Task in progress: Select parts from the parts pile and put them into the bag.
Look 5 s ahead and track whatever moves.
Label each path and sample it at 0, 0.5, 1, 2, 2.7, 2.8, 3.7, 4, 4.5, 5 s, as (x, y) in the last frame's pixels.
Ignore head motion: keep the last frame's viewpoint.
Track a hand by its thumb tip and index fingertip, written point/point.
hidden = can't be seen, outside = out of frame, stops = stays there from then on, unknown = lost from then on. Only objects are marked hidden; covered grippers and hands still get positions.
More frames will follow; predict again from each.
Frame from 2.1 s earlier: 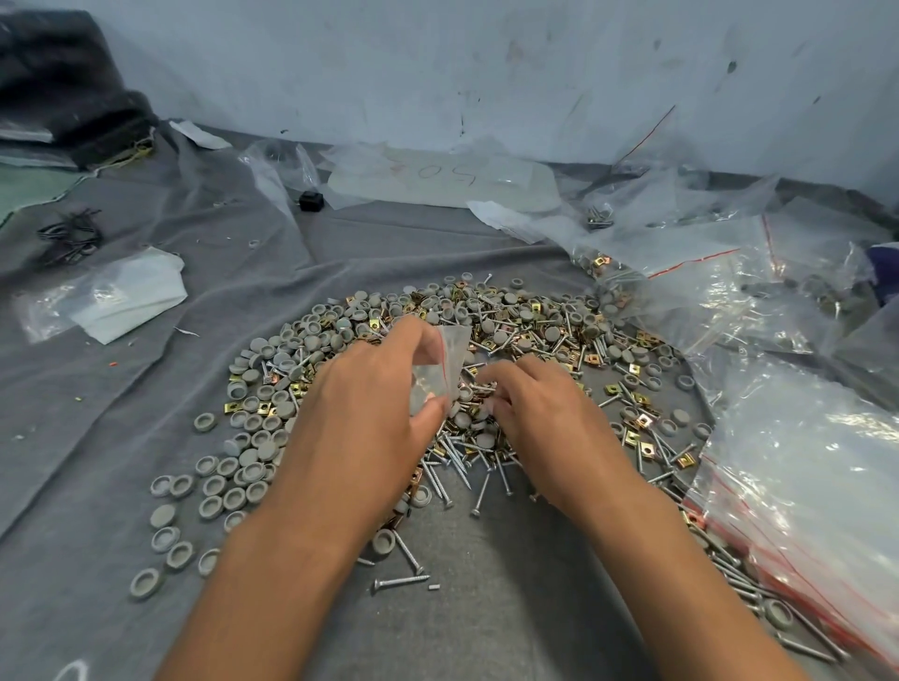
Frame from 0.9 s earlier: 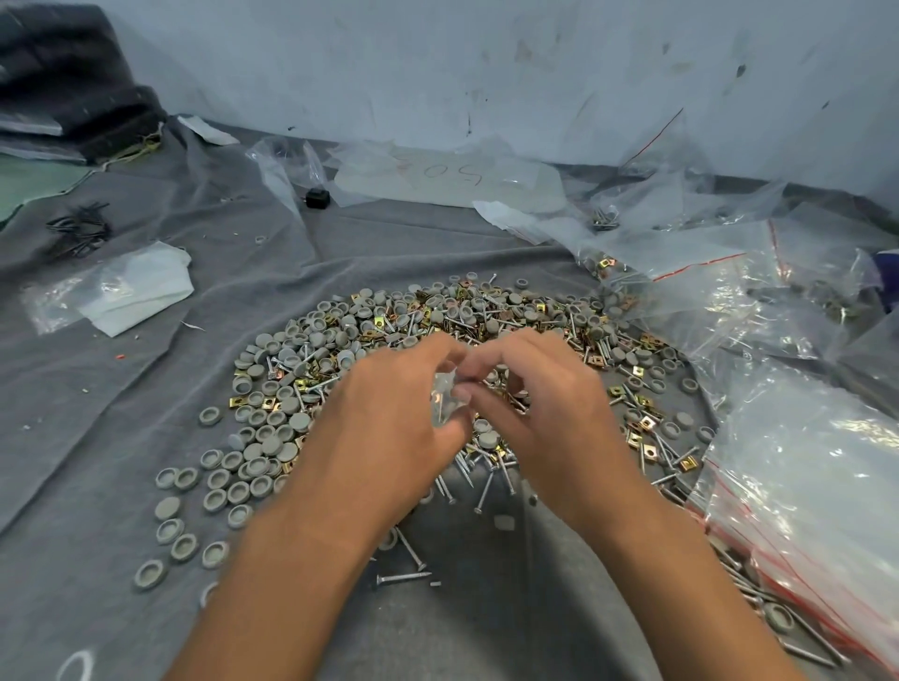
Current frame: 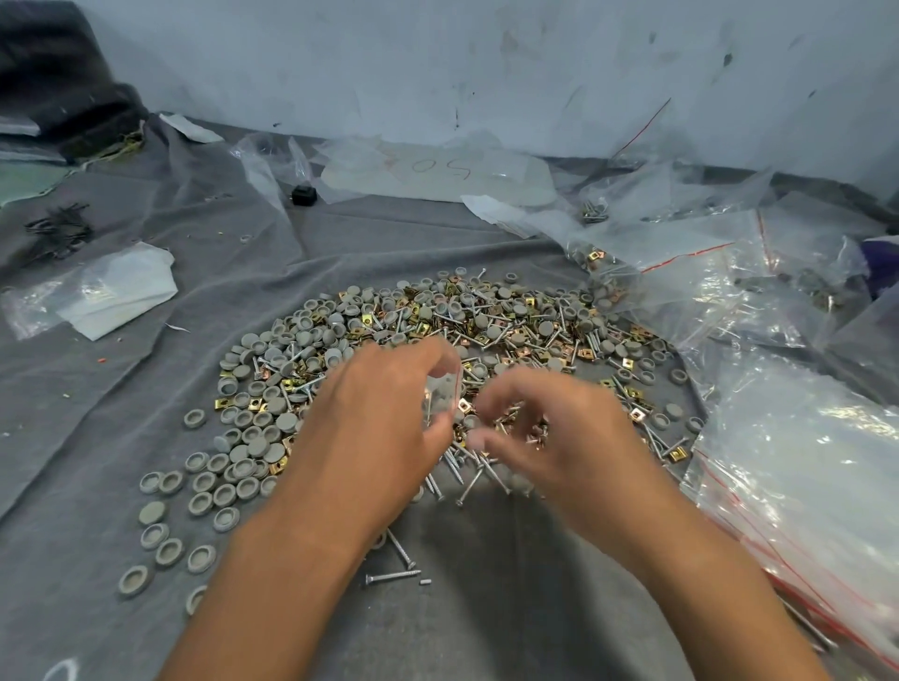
small clear zip bag with red strip: (442, 395) (442, 396) (441, 402) (447, 397) (449, 398) (450, 398) (453, 399) (444, 382) (446, 378) (460, 399)
left hand: (461, 408)/(465, 367) (459, 407)/(464, 367) (461, 410)/(460, 366) (465, 407)/(465, 362) (466, 407)/(465, 362) (466, 409)/(464, 362) (467, 409)/(467, 367) (461, 392)/(458, 344) (462, 382)/(456, 332) (497, 405)/(481, 344)
right hand: (461, 437)/(477, 418) (477, 405)/(477, 380) (480, 432)/(470, 425) (543, 361)/(535, 336) (506, 392)/(503, 379) (505, 393)/(502, 382) (475, 378)/(487, 368) (505, 428)/(500, 403) (514, 393)/(522, 396) (475, 357)/(467, 350)

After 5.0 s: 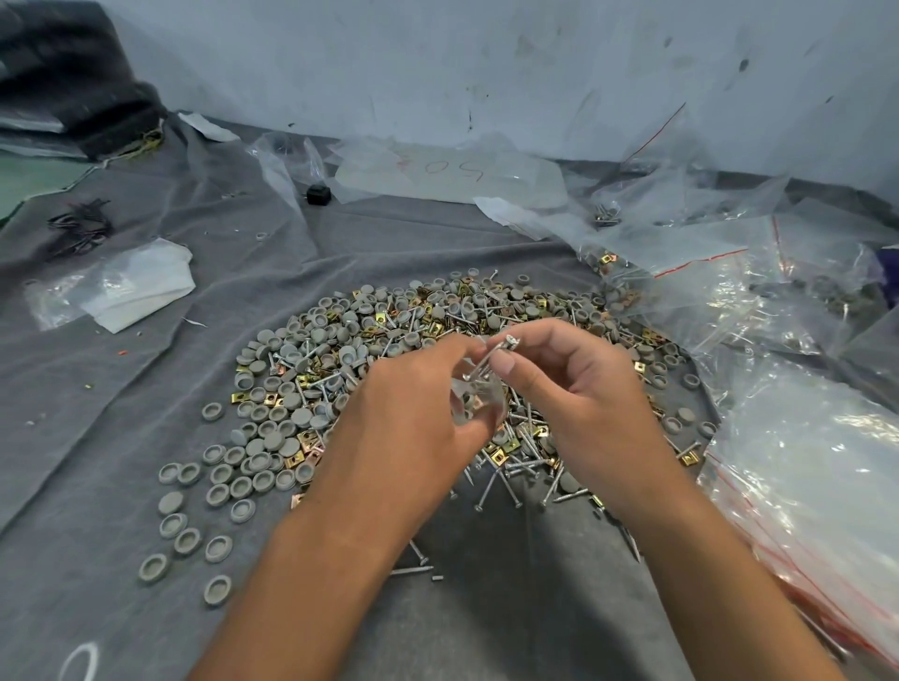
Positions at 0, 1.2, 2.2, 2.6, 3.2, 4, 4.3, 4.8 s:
small clear zip bag with red strip: (475, 397) (470, 387) (460, 374) (478, 400) (479, 392) (478, 397) (457, 373) (455, 374)
left hand: (512, 405)/(496, 344) (503, 398)/(489, 330) (483, 382)/(481, 330) (504, 413)/(504, 351) (507, 404)/(508, 348) (503, 405)/(502, 360) (486, 389)/(482, 331) (487, 388)/(481, 330)
right hand: (492, 357)/(483, 349) (483, 369)/(485, 345) (542, 385)/(536, 380) (504, 398)/(491, 379) (543, 355)/(547, 343) (479, 375)/(492, 349) (511, 369)/(502, 351) (503, 385)/(503, 383)

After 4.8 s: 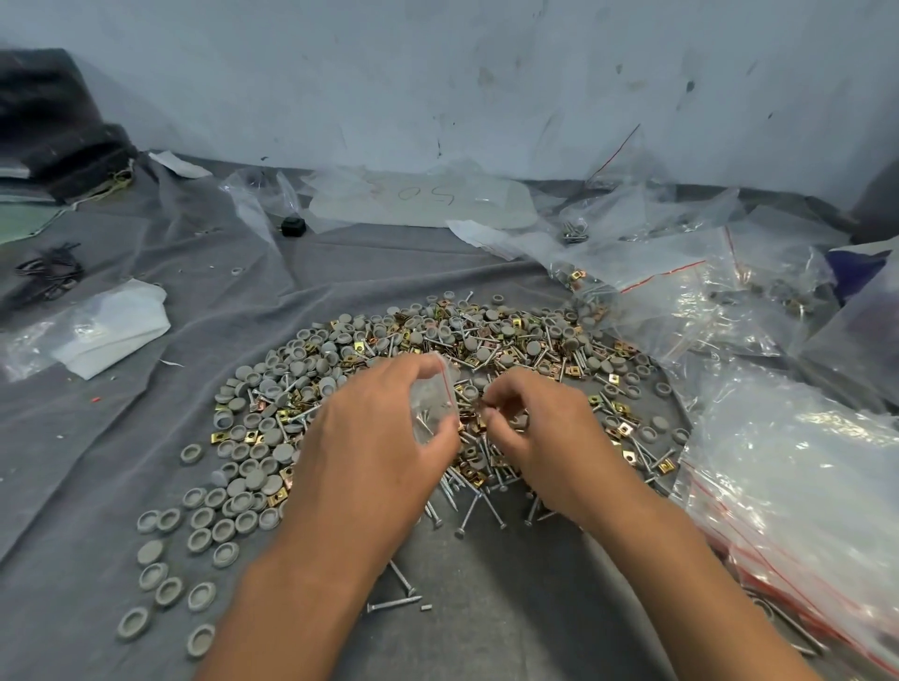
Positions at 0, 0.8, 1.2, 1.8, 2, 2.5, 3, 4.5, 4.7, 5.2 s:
small clear zip bag with red strip: (431, 402) (451, 415) (445, 408) (449, 415) (445, 422) (446, 428) (440, 406) (441, 420) (442, 418) (475, 386)
left hand: (463, 413)/(454, 357) (475, 424)/(471, 366) (471, 418)/(462, 361) (473, 416)/(462, 359) (476, 420)/(464, 374) (469, 431)/(469, 385) (469, 414)/(455, 356) (473, 420)/(467, 373) (475, 419)/(468, 367) (476, 426)/(492, 414)
right hand: (481, 407)/(480, 405) (469, 398)/(469, 380) (471, 420)/(470, 393) (472, 379)/(458, 380) (450, 406)/(449, 374) (450, 424)/(450, 389) (491, 451)/(484, 431) (452, 403)/(458, 380) (459, 402)/(461, 391) (508, 356)/(485, 314)

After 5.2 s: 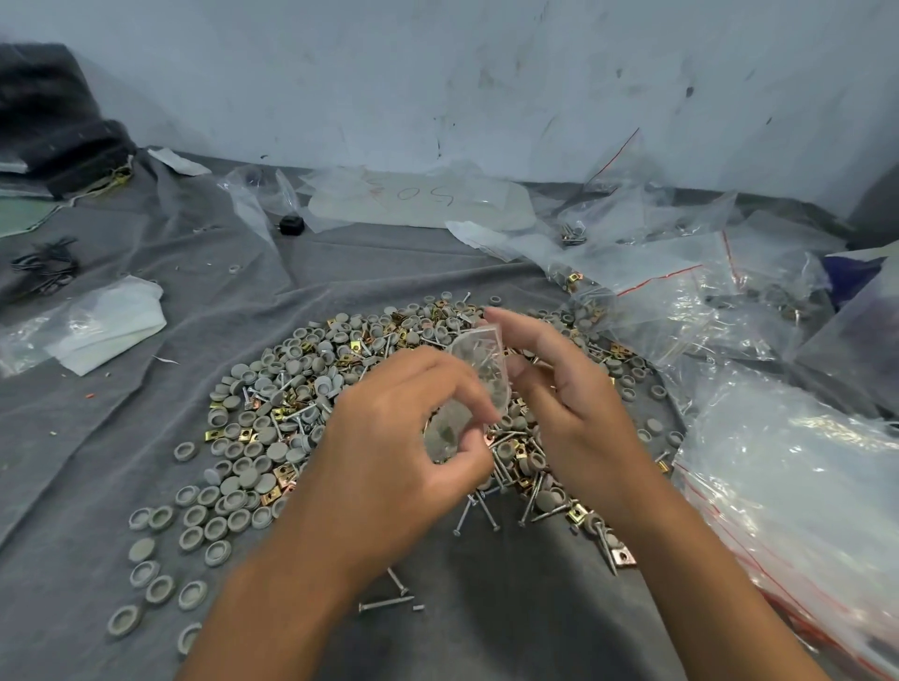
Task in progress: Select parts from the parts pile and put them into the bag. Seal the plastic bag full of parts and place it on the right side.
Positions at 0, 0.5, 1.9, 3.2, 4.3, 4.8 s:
small clear zip bag with red strip: (471, 386) (475, 401) (479, 408) (499, 441) (745, 305) (765, 295)
left hand: (471, 426)/(487, 414) (415, 348)/(384, 315) (459, 374)/(420, 324) (449, 397)/(462, 336) (425, 339)/(413, 306) (460, 361)/(448, 330)
right hand: (504, 357)/(482, 315) (529, 354)/(513, 353) (513, 358)/(500, 366) (542, 371)/(534, 326) (729, 314)/(732, 307) (773, 448)/(755, 454)

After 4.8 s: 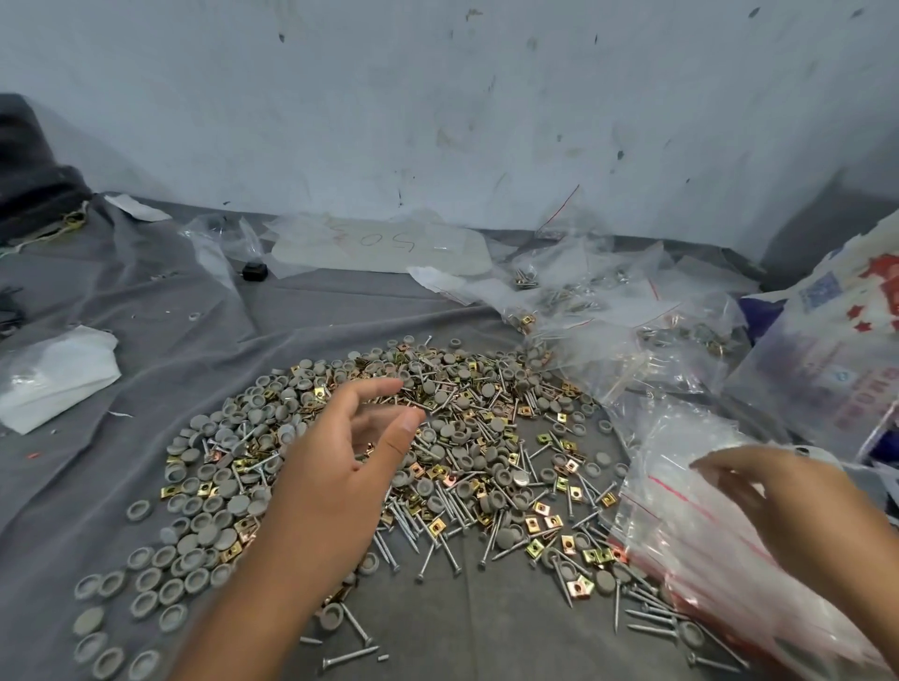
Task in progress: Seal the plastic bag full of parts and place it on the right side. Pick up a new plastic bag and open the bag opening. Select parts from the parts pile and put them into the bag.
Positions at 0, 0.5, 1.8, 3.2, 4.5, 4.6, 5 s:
small clear zip bag with red strip: (695, 484) (487, 441) (377, 423) (406, 451) (381, 430) stops
silver screw: hidden hidden hidden hidden (432, 558) (433, 559) (459, 617)
left hand: (418, 413)/(408, 382) (483, 439)/(488, 434) (377, 442)/(381, 402) (423, 482)/(413, 417) (385, 456)/(380, 395) stops
right hand: (701, 476)/(686, 483) (494, 370)/(467, 385) (391, 527)/(405, 504) (434, 456)/(428, 434) (449, 567)/(443, 555) (447, 562)/(440, 542) (446, 546)/(442, 529)

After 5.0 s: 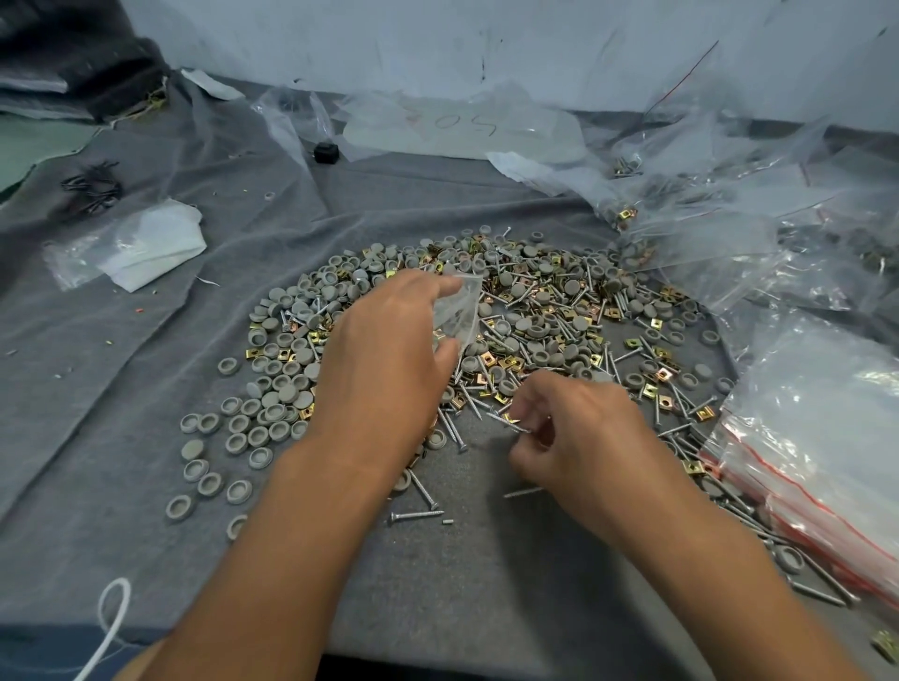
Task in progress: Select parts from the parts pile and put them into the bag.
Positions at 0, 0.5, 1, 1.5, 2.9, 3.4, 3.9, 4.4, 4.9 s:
small clear zip bag with red strip: (455, 312) (484, 338) (479, 328) (454, 303) (417, 239) (437, 319) (457, 333) (453, 328) (468, 332)
silver screw: (508, 423) (490, 339) hidden hidden hidden hidden hidden hidden hidden
left hand: (459, 339)/(456, 270) (485, 366)/(491, 294) (489, 355)/(484, 284) (468, 333)/(459, 256) (435, 266)/(398, 186) (444, 344)/(440, 273) (465, 354)/(461, 282) (464, 351)/(460, 279) (481, 356)/(480, 290)
right hand: (516, 433)/(513, 415) (504, 361)/(504, 341) (493, 362)/(499, 335) (473, 404)/(485, 415) (500, 370)/(496, 357) (465, 374)/(459, 372) (485, 330)/(499, 311) (508, 379)/(508, 389) (486, 328)/(499, 303)

